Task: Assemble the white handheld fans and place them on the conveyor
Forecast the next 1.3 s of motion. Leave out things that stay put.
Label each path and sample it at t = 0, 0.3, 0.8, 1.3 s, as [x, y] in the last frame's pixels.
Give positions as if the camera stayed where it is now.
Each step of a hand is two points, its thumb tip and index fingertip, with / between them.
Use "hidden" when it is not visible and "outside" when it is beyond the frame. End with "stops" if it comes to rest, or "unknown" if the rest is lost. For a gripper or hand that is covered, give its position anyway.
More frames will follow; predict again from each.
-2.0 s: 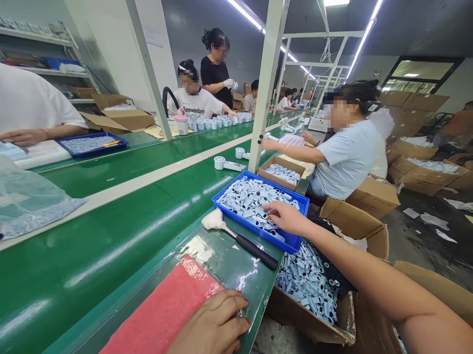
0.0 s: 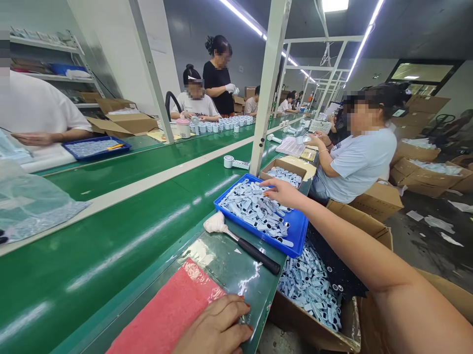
right hand: [268, 193]/[260, 186] [293, 206]/[291, 202] [280, 209]/[280, 205] [267, 208]/[262, 205]

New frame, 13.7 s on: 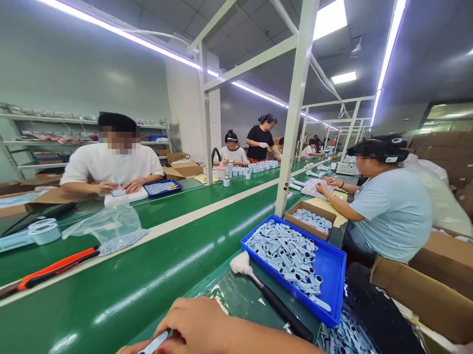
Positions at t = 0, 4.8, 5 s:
right hand: outside/[153, 342] [158, 332]/[154, 336] [162, 338]/[152, 351]

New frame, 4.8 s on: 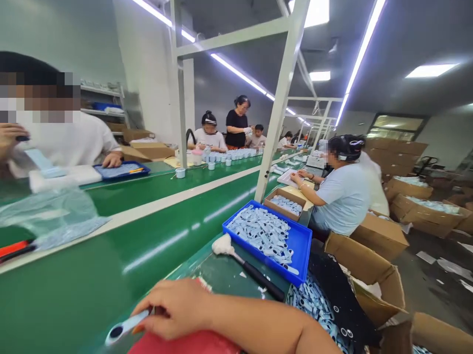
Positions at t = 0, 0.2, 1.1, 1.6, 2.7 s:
small pale blue cover with black oval: [127, 325] [139, 329] outside outside hidden
right hand: [143, 313]/[137, 318] [151, 316]/[138, 330] outside outside [231, 297]/[220, 287]

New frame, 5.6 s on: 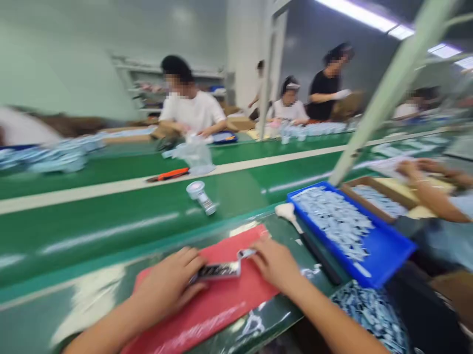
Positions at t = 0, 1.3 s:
white handheld fan body: [214, 271] [215, 295]
small pale blue cover with black oval: [248, 253] [219, 290]
left hand: [202, 280]/[207, 274] [207, 304]/[216, 291]
right hand: [254, 253]/[249, 253] [224, 300]/[207, 286]

